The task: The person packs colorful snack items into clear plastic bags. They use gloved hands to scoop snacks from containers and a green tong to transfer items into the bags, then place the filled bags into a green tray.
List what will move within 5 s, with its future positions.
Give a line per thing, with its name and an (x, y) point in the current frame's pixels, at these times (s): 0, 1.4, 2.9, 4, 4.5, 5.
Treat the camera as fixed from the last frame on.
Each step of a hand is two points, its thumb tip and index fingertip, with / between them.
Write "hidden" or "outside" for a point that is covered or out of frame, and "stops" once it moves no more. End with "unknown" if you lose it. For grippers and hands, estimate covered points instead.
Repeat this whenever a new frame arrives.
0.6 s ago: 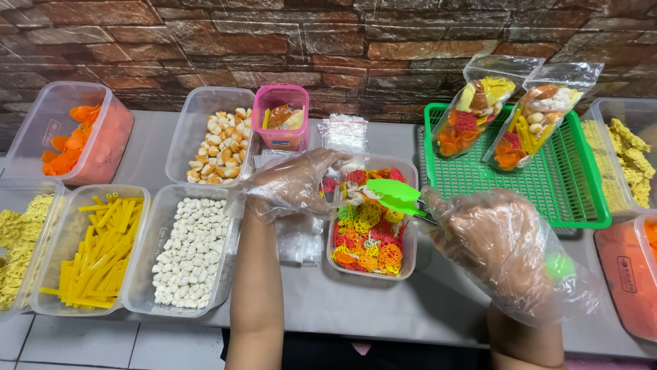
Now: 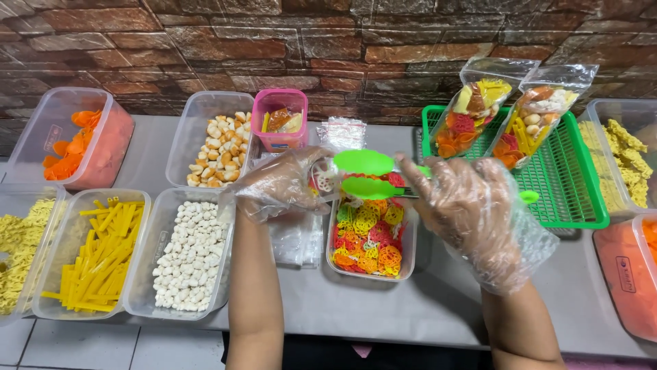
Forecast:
green and black tongs: (426, 185) (412, 243) (414, 221) (451, 193) (468, 210) (513, 263)
clear zip bag of snacks: (320, 182) (324, 187) (328, 186) (332, 186) (320, 169) (286, 170)
left hand: (330, 211)/(338, 157) (333, 224)/(356, 159) (335, 222)/(356, 167) (336, 218)/(355, 167) (340, 183)/(336, 143) (276, 149)/(260, 88)
right hand: (395, 197)/(405, 158) (387, 269)/(404, 246) (395, 221)/(407, 229) (416, 197)/(421, 178) (450, 230)/(443, 186) (506, 282)/(487, 229)

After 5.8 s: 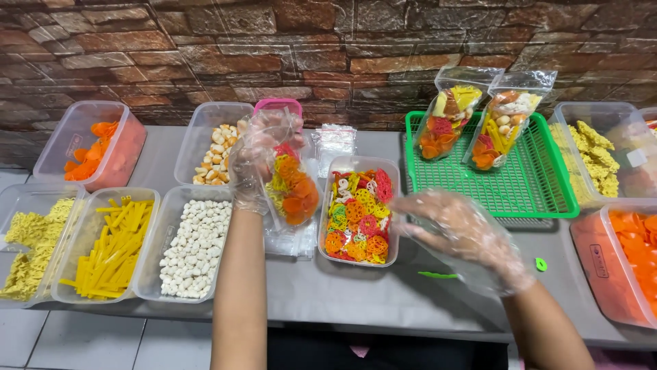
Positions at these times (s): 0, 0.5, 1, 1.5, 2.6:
clear zip bag of snacks: (288, 177) (300, 137) (377, 110) (386, 117) (386, 117)
clear tub of colorful wheel crackers: (358, 212) (358, 212) (358, 212) (358, 212) (313, 185)
left hand: (261, 154)/(275, 116) (282, 115)/(288, 76) (312, 110)/(301, 96) (338, 173)/(324, 163) (286, 179)/(288, 175)
right hand: (404, 235)/(389, 209) (310, 115)/(315, 110) (394, 98)/(394, 98) (419, 109)/(428, 100) (349, 171)/(374, 202)

